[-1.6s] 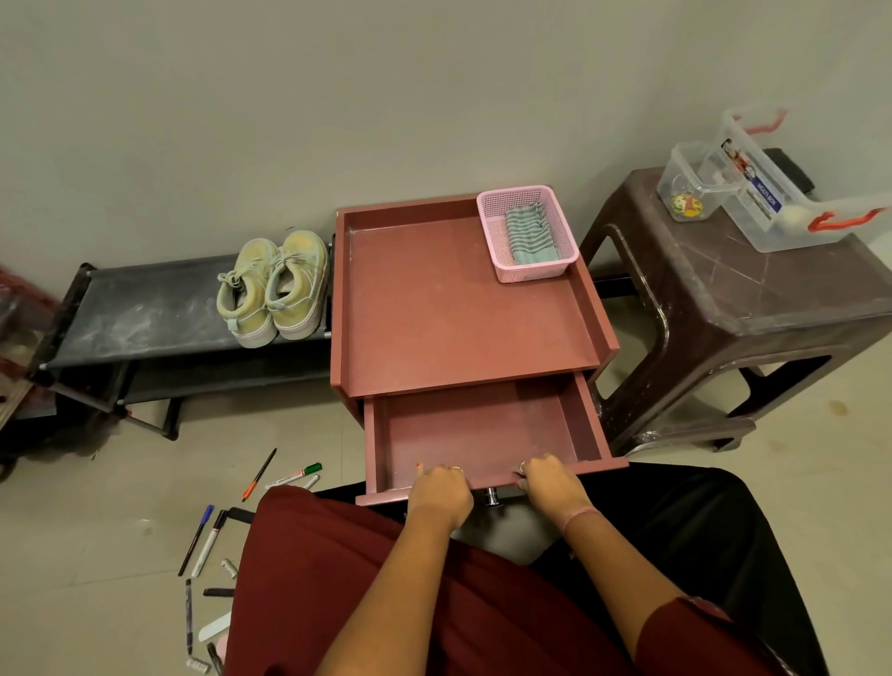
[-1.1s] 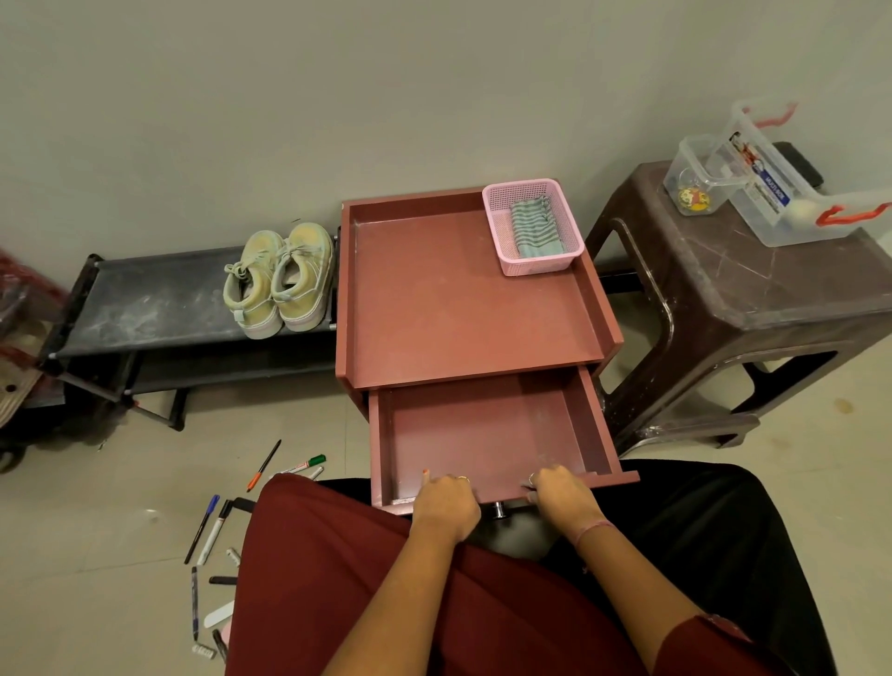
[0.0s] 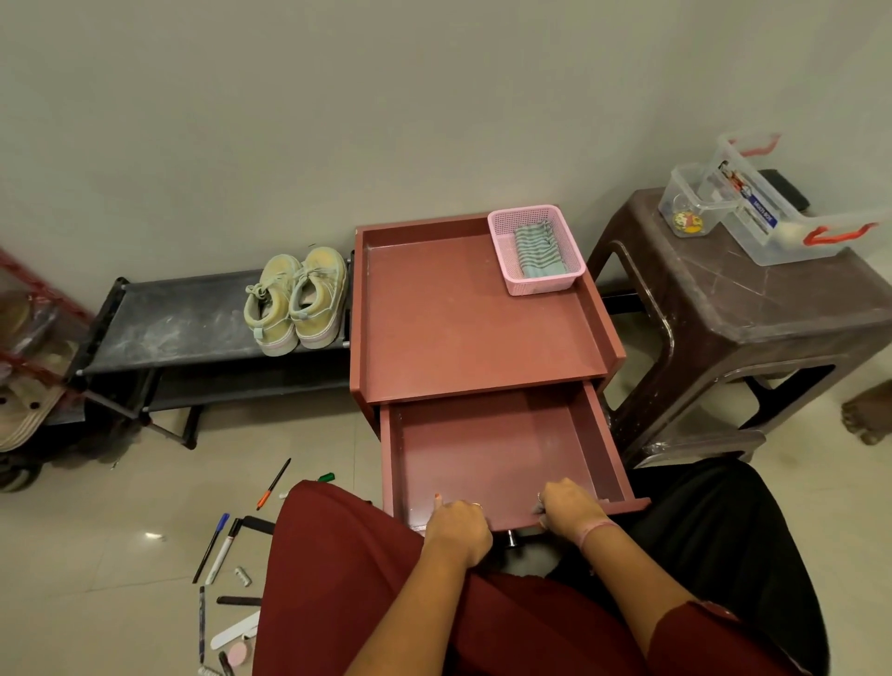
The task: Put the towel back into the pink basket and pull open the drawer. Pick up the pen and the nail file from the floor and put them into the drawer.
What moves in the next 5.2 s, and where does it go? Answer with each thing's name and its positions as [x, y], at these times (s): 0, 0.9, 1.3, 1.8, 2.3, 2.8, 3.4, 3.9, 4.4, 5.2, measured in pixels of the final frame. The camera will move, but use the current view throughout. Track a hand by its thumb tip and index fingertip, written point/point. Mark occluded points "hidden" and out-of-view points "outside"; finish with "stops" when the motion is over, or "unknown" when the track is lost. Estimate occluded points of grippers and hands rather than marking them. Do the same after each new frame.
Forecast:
white marker with green cap: [318, 481] [318, 481] [318, 481] [318, 481] [318, 481] [306, 492] [293, 498] [303, 503] [286, 514] [299, 502]
slim white marker with black cap: [223, 552] [223, 552] [223, 552] [223, 552] [223, 552] [227, 536] [283, 504] [297, 512] [285, 523] [295, 512]
black marker: [238, 601] [238, 601] [238, 601] [238, 601] [238, 601] [238, 601] [238, 601] [243, 594] [255, 527] [277, 510]
left hand: [466, 522]/[463, 517] [235, 414]/[248, 415] [177, 517]/[181, 514] [224, 561]/[219, 565] [234, 556]/[228, 551] [235, 542]/[232, 544] [287, 506]/[274, 512] [248, 589]/[244, 607] [268, 528]/[270, 531] [265, 609]/[275, 619]
right hand: [547, 518]/[545, 513] [421, 446]/[430, 448] [260, 450]/[257, 452] [309, 465]/[305, 470] [312, 493]/[300, 486] [315, 493]/[309, 491] [256, 497]/[271, 506] [270, 513]/[284, 508] [250, 524]/[263, 531] [266, 520]/[277, 517]

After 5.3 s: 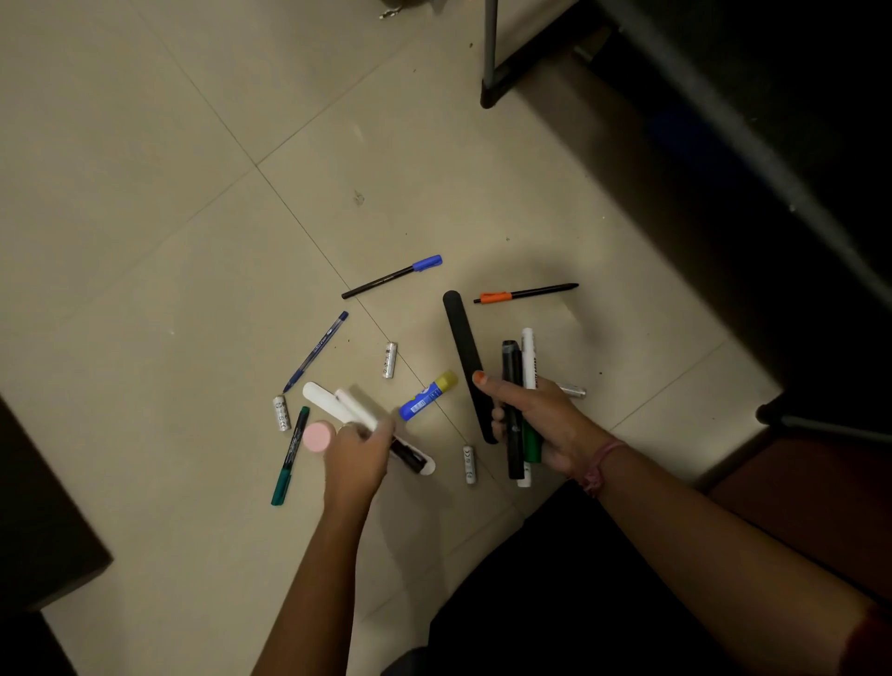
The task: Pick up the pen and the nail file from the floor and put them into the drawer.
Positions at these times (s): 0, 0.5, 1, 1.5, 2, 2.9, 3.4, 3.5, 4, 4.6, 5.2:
white marker with green cap: [531, 392] [518, 396] [538, 396] [804, 379] hidden hidden hidden hidden hidden hidden hidden
slim white marker with black cap: [521, 417] [517, 419] [534, 419] [640, 398] hidden hidden hidden hidden hidden hidden hidden
black marker: [513, 410] [507, 415] [528, 412] [625, 388] hidden hidden hidden hidden hidden hidden outside
thick white marker with black cap: [379, 429] [486, 423] [507, 418] [588, 396] hidden hidden hidden hidden hidden outside outside
thin black marker with teal cap: [290, 456] [290, 456] [297, 450] [292, 402] hidden hidden hidden hidden hidden hidden outside
left hand: [387, 420]/[383, 444] [392, 406]/[388, 414] [295, 476]/[284, 479] [314, 423]/[308, 424] outside/[874, 551] unknown
right hand: [473, 378]/[487, 385] [466, 378]/[464, 385] [491, 371]/[488, 377] [562, 323]/[550, 348] unknown

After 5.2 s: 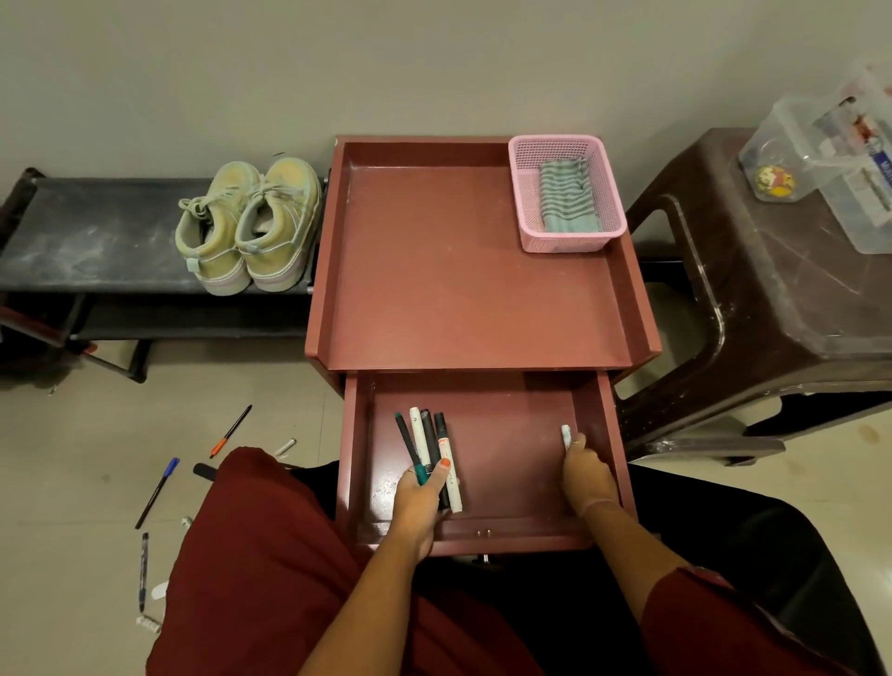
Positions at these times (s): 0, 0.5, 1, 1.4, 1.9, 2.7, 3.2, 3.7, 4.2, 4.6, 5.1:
slim white marker with black cap: [449, 463] [454, 464] [521, 464] [565, 446] [570, 461] stops
black marker: [435, 456] [440, 457] [464, 465] [460, 469] [485, 468] [558, 450] stops
thick white marker with black cap: [421, 446] [427, 449] [452, 452] [449, 455] [471, 452] [468, 452] [530, 457] [549, 447] stops
thin black marker with teal cap: [413, 452] [420, 452] [444, 453] [441, 455] [460, 456] [458, 456] [443, 450] [454, 450] [497, 461] [535, 448] [544, 462]
left hand: [446, 463]/[449, 464] [454, 461]/[458, 462] [471, 473]/[470, 471] [466, 474]/[467, 472] [479, 473]/[480, 474] [476, 467]/[478, 467] [458, 462]/[462, 461] [464, 463]/[468, 466] [475, 480]/[467, 461] [469, 483]/[468, 472] [465, 482]/[467, 471]
right hand: [582, 456]/[579, 436] [542, 463]/[548, 467] [519, 458]/[520, 463] [579, 458]/[577, 450] [478, 457]/[476, 458] [484, 455]/[485, 470] [526, 465]/[535, 467] [508, 455]/[516, 463] [491, 453]/[494, 458] [549, 461]/[553, 444] [548, 475]/[556, 467]

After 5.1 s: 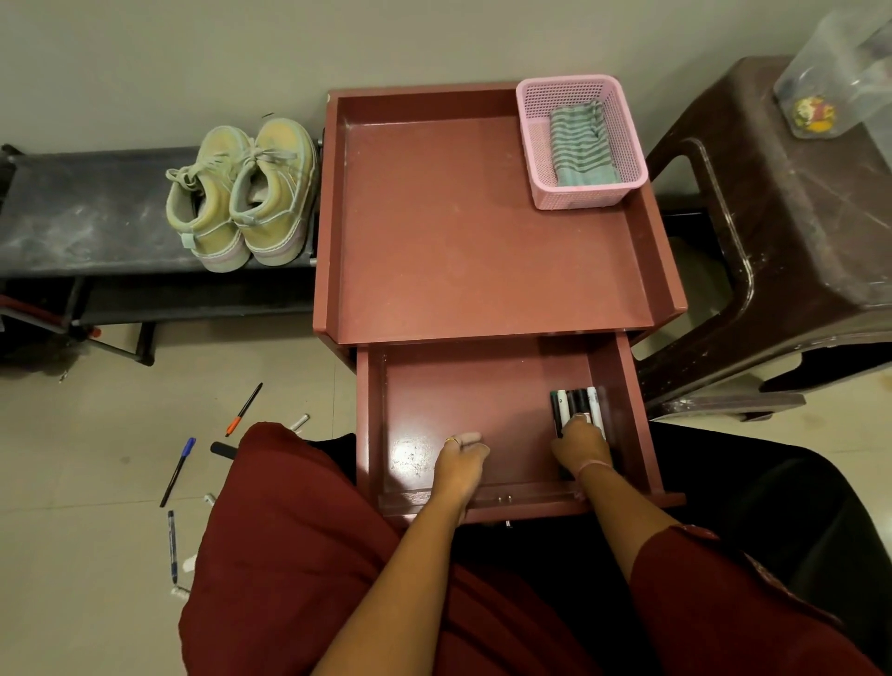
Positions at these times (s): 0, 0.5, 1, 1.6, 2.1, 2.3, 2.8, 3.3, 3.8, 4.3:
black pen with blue cap: hidden [259, 446] [259, 446] [259, 446] [259, 446] [259, 446] [272, 437] [278, 433] [230, 412] [245, 420]
thin blue ballpoint pen: [173, 546] [173, 546] [173, 546] [173, 546] [173, 546] [173, 546] [172, 540] [181, 541] [160, 536] [176, 481]
left hand: [483, 450]/[484, 439] [449, 437]/[450, 425] [208, 433]/[213, 410] [39, 576]/[52, 573] [168, 596]/[165, 601] [180, 586]/[175, 593] [181, 561]/[176, 561] [204, 540]/[204, 551] [157, 558]/[163, 546] [171, 503]/[170, 485]
right hand: [565, 440]/[573, 431] [561, 430]/[558, 439] [364, 422]/[363, 439] [116, 444]/[125, 445] [239, 440]/[227, 437] [252, 443]/[249, 438] [272, 446]/[265, 436] [265, 458]/[270, 452] [231, 416]/[227, 419] [248, 426]/[243, 424]

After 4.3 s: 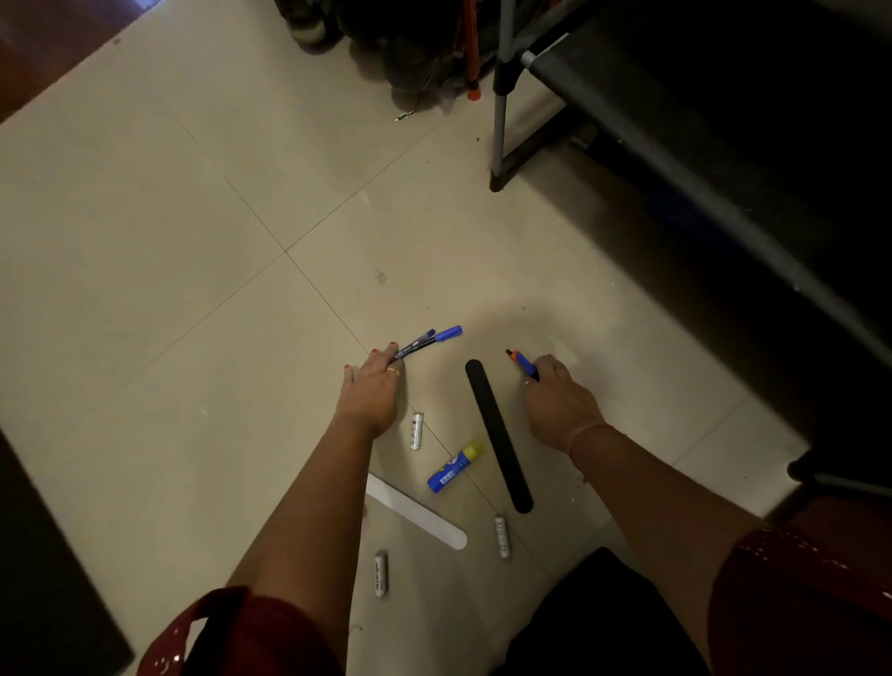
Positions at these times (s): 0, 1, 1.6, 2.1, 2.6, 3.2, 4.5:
black pen with blue cap: [538, 379] [560, 376] [863, 421] hidden hidden hidden outside
black pen with orange grip: [532, 374] [539, 371] [743, 370] hidden hidden hidden hidden
black pen with blue cap: [421, 344] [408, 339] [641, 370] hidden hidden hidden hidden
thin blue ballpoint pen: [401, 353] [399, 356] [603, 421] hidden hidden hidden hidden
left hand: [382, 383]/[395, 354] [406, 378]/[407, 370] [666, 458]/[634, 405] unknown
right hand: [537, 395]/[527, 376] [531, 367]/[537, 352] [754, 371]/[725, 332] unknown

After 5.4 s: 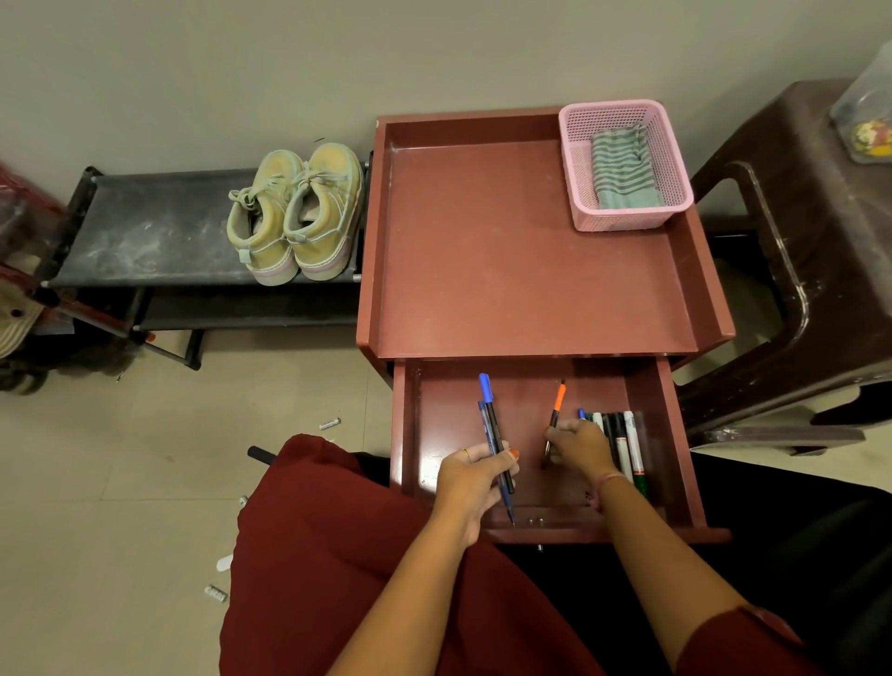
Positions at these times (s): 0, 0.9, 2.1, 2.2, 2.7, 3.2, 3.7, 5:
black pen with orange grip: [553, 422] [576, 428] stops
black pen with blue cap: [496, 431] [507, 439] [568, 429] stops
thin blue ballpoint pen: [496, 463] [505, 468] [495, 456] [508, 457] [547, 436] [560, 437] [561, 443] [559, 449]
left hand: [516, 457]/[511, 451] [528, 462]/[525, 460] [518, 448]/[499, 445] [524, 456]/[508, 447] [492, 440]/[490, 431] [492, 439]/[492, 429] [490, 439]/[491, 429] [460, 428]/[465, 419]
right hand: [549, 431]/[548, 439] [524, 426]/[514, 438] [531, 430]/[523, 442] [521, 414]/[495, 435] [548, 451]/[546, 446] [561, 451]/[574, 446] [567, 460]/[568, 463] [584, 485]/[557, 459]

